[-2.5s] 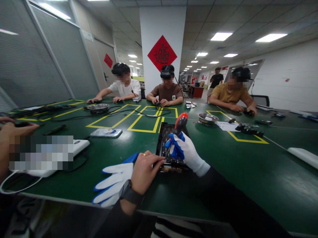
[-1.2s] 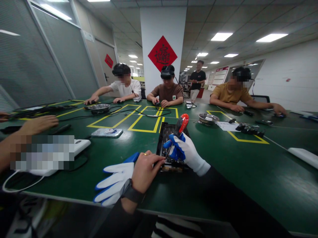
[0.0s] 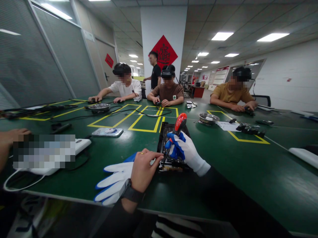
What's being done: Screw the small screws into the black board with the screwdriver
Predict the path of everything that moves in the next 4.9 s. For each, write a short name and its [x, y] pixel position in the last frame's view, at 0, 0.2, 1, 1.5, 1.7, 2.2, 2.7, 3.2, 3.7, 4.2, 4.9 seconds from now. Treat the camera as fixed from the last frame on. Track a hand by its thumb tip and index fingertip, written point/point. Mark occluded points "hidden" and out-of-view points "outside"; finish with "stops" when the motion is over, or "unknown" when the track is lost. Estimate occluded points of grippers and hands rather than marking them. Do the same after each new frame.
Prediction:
left hand: [162, 158]/[164, 157] [164, 163]/[166, 151] [161, 161]/[161, 163] [162, 157]/[162, 156] [166, 161]/[165, 158] stops

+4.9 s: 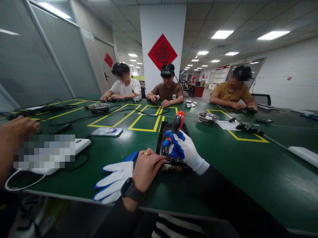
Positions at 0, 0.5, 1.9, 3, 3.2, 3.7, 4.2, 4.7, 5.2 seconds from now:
red and black screwdriver: [175, 129] [177, 129] [201, 122] [190, 133] stops
left hand: [165, 160]/[166, 159] [164, 159]/[165, 158] [156, 153]/[157, 154] [157, 155]/[153, 163] [157, 154]/[153, 162] [166, 144]/[166, 149] [166, 143]/[165, 148] [167, 144]/[166, 148] [168, 146]/[167, 149]
right hand: [174, 134]/[169, 133] [174, 135]/[171, 134] [202, 122]/[196, 127] unknown

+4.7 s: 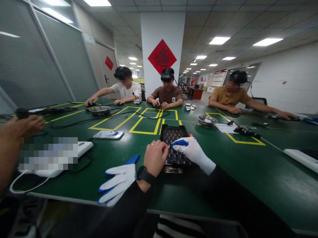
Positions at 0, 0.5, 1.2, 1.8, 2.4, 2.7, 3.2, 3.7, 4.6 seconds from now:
red and black screwdriver: [191, 137] [191, 137] [191, 137] [191, 137] [191, 137] [191, 137] [195, 141] [202, 129] [194, 129]
left hand: [169, 148]/[167, 151] [170, 149]/[169, 152] [162, 158]/[163, 158] [162, 158]/[163, 159] [161, 158]/[162, 159] [165, 159]/[166, 157] [154, 121]/[156, 125] [164, 130]/[161, 130] [161, 121]/[159, 126]
right hand: [175, 147]/[173, 145] [174, 149]/[176, 151] [181, 164]/[180, 162] [179, 163]/[178, 160] [183, 143]/[183, 143] [191, 140]/[197, 139] [192, 140]/[198, 143] [199, 131]/[200, 138] [187, 132]/[188, 132]

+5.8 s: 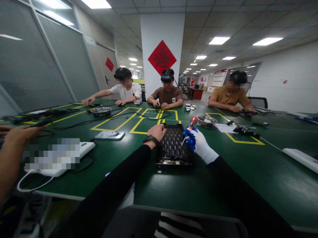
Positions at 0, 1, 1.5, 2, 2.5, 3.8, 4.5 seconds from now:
left hand: [166, 130]/[164, 132] [180, 150]/[179, 151] [180, 152]/[179, 150] [180, 151]/[179, 151] [180, 151]/[179, 151] [180, 151]/[180, 152] [181, 150]/[181, 149]
right hand: [187, 130]/[188, 130] [182, 135]/[184, 132] [184, 134]/[186, 134] [185, 132]/[183, 132] [186, 132]/[183, 132] [188, 131]/[181, 130] [192, 129]/[186, 128]

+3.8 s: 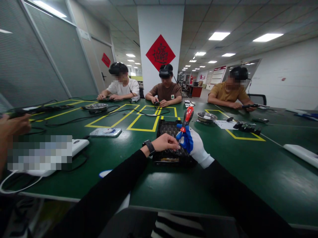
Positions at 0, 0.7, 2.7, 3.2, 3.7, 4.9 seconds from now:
red and black screwdriver: [186, 122] [189, 121] [189, 137] [189, 137] hidden [188, 120]
left hand: [179, 148]/[179, 149] [180, 147]/[180, 147] [173, 132]/[174, 134] [175, 135]/[171, 136] [176, 136]/[175, 139] [179, 147]/[178, 148]

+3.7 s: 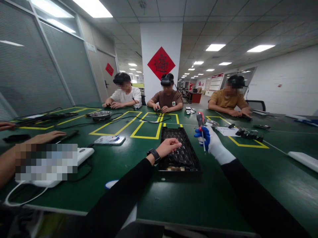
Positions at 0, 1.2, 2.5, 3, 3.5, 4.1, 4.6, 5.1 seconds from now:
left hand: [181, 144]/[180, 147] [185, 156]/[184, 156] stops

